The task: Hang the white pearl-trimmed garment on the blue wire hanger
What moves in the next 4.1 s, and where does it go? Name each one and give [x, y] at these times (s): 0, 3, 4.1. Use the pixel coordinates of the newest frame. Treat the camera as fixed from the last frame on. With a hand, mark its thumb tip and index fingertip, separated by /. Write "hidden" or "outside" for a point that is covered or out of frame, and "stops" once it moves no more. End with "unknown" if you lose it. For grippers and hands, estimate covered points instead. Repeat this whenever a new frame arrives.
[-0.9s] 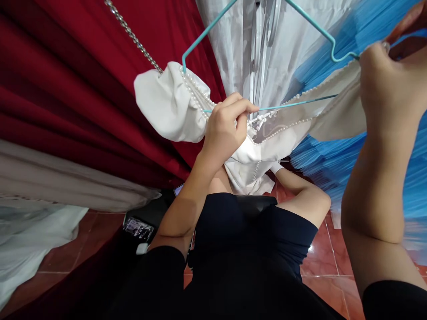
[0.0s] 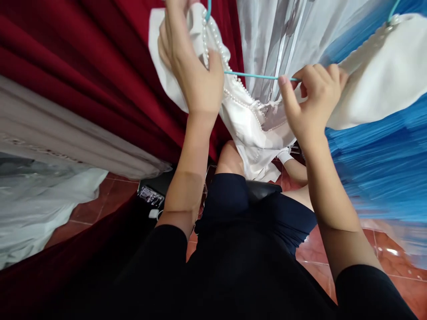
white pearl-trimmed garment: [254, 132] [283, 145] [235, 144]
blue wire hanger: [294, 31] [290, 28] [300, 19]
left hand: [209, 26]/outside [270, 93]/[278, 90] [130, 48]/[101, 10]

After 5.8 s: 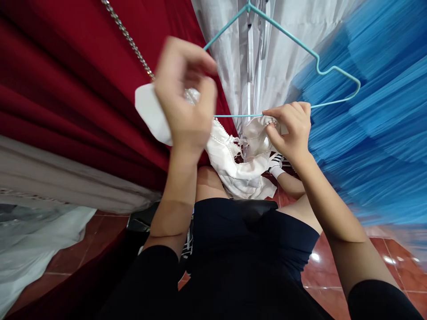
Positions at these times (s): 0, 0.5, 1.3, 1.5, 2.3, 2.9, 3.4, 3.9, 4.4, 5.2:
white pearl-trimmed garment: [234, 167] [246, 159] [249, 153] [248, 157] [241, 156] [238, 152] [256, 155] [252, 153] [257, 153] [245, 158]
blue wire hanger: [254, 73] [249, 69] [242, 74] [249, 73] [248, 73] [250, 75] [252, 76] [235, 74] [237, 75] [247, 74]
left hand: [208, 85]/[221, 74] [236, 118]/[252, 117] [234, 120]/[249, 121] [239, 120]/[254, 122] [225, 110]/[226, 97] [170, 97]/[175, 84] [237, 122]/[247, 114] [223, 123]/[237, 119] [225, 124]/[241, 119] [231, 135]/[245, 124]
right hand: [270, 122]/[262, 116] [321, 125]/[323, 121] [364, 87]/[356, 76] [353, 72]/[341, 60] [259, 112]/[258, 123] unknown

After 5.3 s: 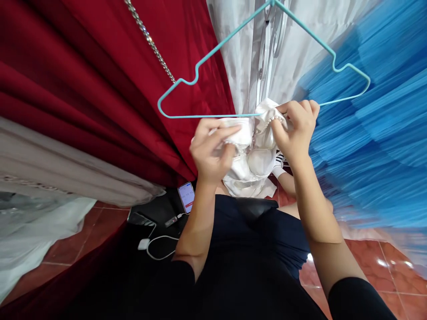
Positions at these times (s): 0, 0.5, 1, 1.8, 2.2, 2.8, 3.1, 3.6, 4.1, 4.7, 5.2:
white pearl-trimmed garment: [252, 158] [230, 158] [247, 161] hidden hidden [251, 156] [251, 156] [239, 148] [255, 156] [259, 149] [260, 156]
blue wire hanger: [266, 71] [265, 71] [266, 69] [265, 69] [259, 69] [261, 71] [262, 73] [255, 74] [260, 70] [248, 67] [270, 70]
left hand: [225, 137]/[236, 126] [152, 69]/[145, 55] [255, 110]/[263, 112] [252, 118]/[260, 121] [247, 117]/[257, 119] [255, 118]/[262, 119] [208, 91]/[204, 66] [182, 96]/[178, 80] [245, 118]/[251, 111] [232, 114]/[241, 114] [242, 116]/[252, 115]

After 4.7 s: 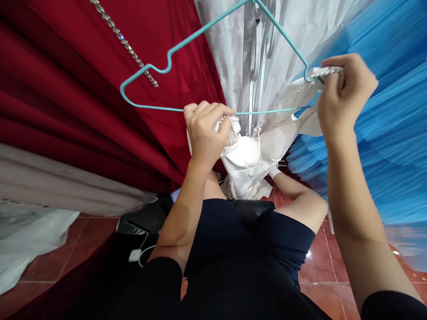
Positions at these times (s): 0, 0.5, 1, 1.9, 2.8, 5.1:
white pearl-trimmed garment: [254, 153] [255, 160] [247, 162] [243, 164] hidden [251, 150]
blue wire hanger: [240, 69] [263, 72] [269, 73] [265, 75] [255, 74] [262, 74]
left hand: [225, 118]/[234, 118] [235, 120]/[246, 119] [205, 135]/[208, 123] [249, 115]/[256, 116] [241, 119]/[252, 120] [245, 122]/[256, 123]
right hand: [336, 76]/[321, 66] [318, 131]/[314, 120] [284, 118]/[274, 113] [284, 120]/[274, 117] unknown

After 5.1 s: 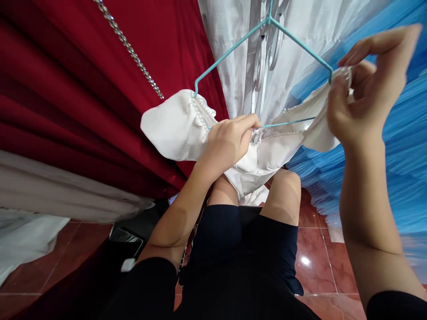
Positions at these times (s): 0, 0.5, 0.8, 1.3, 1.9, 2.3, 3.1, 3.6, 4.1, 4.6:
white pearl-trimmed garment: [254, 158] [253, 160] [253, 160] [244, 161] [245, 166] [253, 171] [261, 166] [263, 166] [244, 173] [226, 168]
blue wire hanger: [266, 84] [261, 84] [260, 86] [258, 82] [246, 82] [254, 84] [247, 81] [257, 82] [264, 84] [264, 82]
left hand: [247, 130]/[259, 131] [246, 128]/[257, 130] [248, 128]/[256, 130] [198, 100]/[185, 83] [220, 129]/[223, 118] [241, 134]/[251, 127] [225, 131]/[240, 129] [238, 132]/[250, 126] [203, 154]/[204, 140] [154, 71]/[144, 73]
right hand: [340, 83]/[349, 55] [274, 136]/[267, 127] [253, 129]/[255, 129] [253, 126]/[255, 129] [245, 124]/[249, 128] [260, 129]/[251, 126] [348, 91]/[335, 88] [315, 130]/[316, 124] [277, 127]/[273, 122] [279, 129]/[273, 125]

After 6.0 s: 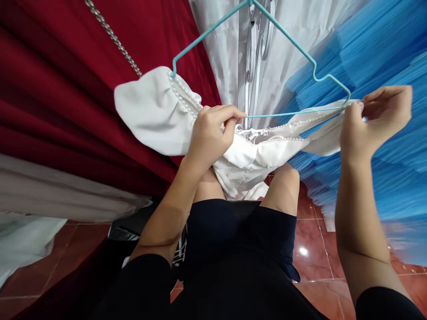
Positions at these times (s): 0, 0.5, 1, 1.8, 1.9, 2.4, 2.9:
white pearl-trimmed garment: [246, 156] [248, 155] [247, 151] [244, 154] [244, 154] [244, 154] [228, 150]
left hand: [235, 117]/[248, 122] [235, 120]/[249, 122] [237, 121]/[252, 123] [235, 120]/[248, 122] [236, 121]/[248, 123] [196, 99]/[181, 61] [113, 101]/[123, 90]
right hand: [350, 110]/[362, 102] [361, 97]/[364, 90] [355, 81]/[356, 75] [285, 113]/[288, 104] [258, 118]/[257, 112] [246, 115]/[248, 122] [249, 114]/[253, 120]

